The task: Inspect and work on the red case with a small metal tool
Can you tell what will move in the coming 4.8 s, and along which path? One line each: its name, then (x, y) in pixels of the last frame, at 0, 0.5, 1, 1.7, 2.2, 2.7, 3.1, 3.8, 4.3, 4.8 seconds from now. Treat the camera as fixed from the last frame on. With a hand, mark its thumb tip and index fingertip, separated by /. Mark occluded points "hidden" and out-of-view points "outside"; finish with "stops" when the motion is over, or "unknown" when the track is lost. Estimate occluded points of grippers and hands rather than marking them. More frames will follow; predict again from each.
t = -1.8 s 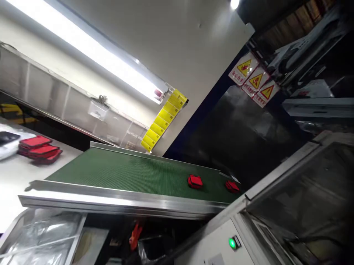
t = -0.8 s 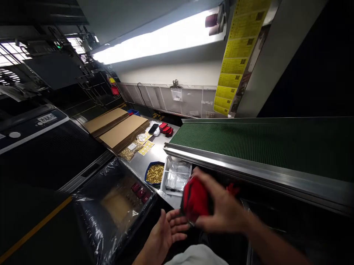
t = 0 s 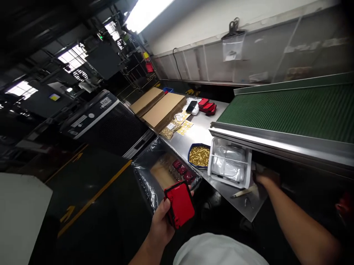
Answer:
red and black plastic case: (180, 205) (190, 202) (200, 208) (193, 202) (184, 204) (188, 200) (205, 203) (205, 221) (205, 242) (201, 232)
flat beige scraper tool: (252, 187) (226, 224) (216, 251) (281, 192) (268, 179) (259, 171) stops
left hand: (168, 199)/(182, 188) (176, 194)/(190, 180) (187, 195)/(203, 194) (171, 186)/(196, 182) (164, 189)/(189, 190) (169, 188)/(196, 188) (217, 254)/(201, 179) outside/(196, 195) outside/(204, 209) (216, 264)/(200, 206)
right hand: (252, 170)/(258, 172) (212, 224)/(212, 211) (207, 223)/(205, 218) (270, 186)/(277, 190) unknown

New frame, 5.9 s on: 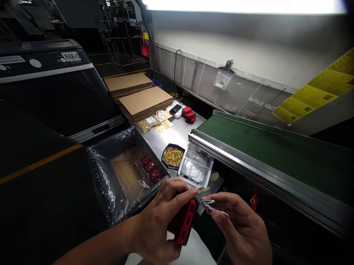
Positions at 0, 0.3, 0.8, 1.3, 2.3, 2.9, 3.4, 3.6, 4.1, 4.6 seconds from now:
red and black plastic case: (183, 220) (182, 221) (182, 222) (181, 225) (173, 221) (166, 223) (162, 223) (168, 225) (165, 220) (167, 224)
small metal clippers: (209, 206) (207, 206) (201, 208) (200, 211) (203, 208) (203, 205) (200, 212) (194, 201) (167, 203) (170, 206)
left hand: (172, 239)/(198, 193) (171, 239)/(197, 194) (170, 239)/(195, 193) (168, 242)/(195, 196) (177, 252)/(180, 201) (171, 199)/(166, 205) (167, 195)/(167, 202) (165, 189)/(181, 203) (156, 184)/(173, 193) (159, 186)/(176, 195)
right hand: (215, 210)/(213, 199) (212, 208)/(210, 199) (211, 218)/(209, 205) (207, 218)/(204, 209) (202, 202)/(203, 207) (203, 208)/(202, 205) (199, 215)/(200, 214) (194, 204)/(193, 207) (170, 211)/(167, 207) (173, 212)/(170, 209)

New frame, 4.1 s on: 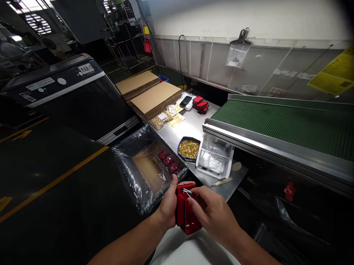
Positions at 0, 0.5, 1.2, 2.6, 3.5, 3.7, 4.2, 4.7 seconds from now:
red and black plastic case: (188, 209) (191, 212) (196, 211) (200, 217) (214, 207) (213, 210) (214, 209) (216, 200)
small metal clippers: (188, 193) (191, 195) (198, 195) (198, 193) (222, 180) (220, 181) (218, 181) (236, 178)
left hand: (175, 175)/(193, 184) (178, 177)/(196, 186) (182, 174)/(201, 185) (189, 175)/(209, 195) (203, 198)/(208, 187) (210, 205)/(212, 192) (222, 226)/(213, 192) (211, 219)/(205, 198)
right hand: (192, 200)/(188, 196) (195, 201)/(191, 199) (201, 202)/(198, 199) (206, 198)/(198, 190) (230, 180)/(221, 188) (227, 182)/(217, 187) (227, 179)/(221, 189) (242, 180)/(230, 180)

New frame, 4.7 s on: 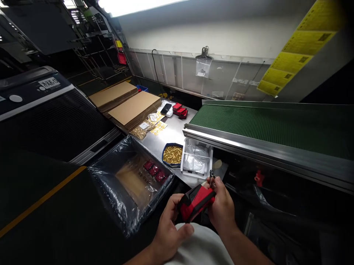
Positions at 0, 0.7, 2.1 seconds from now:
red and black plastic case: (196, 202) (198, 216) (158, 219)
small metal clippers: (212, 177) (212, 185) hidden
left hand: (191, 223)/(186, 203) (192, 204)/(191, 205) (162, 229)/(162, 196)
right hand: (217, 178)/(208, 180) (218, 190)/(206, 192) (216, 192)/(217, 197)

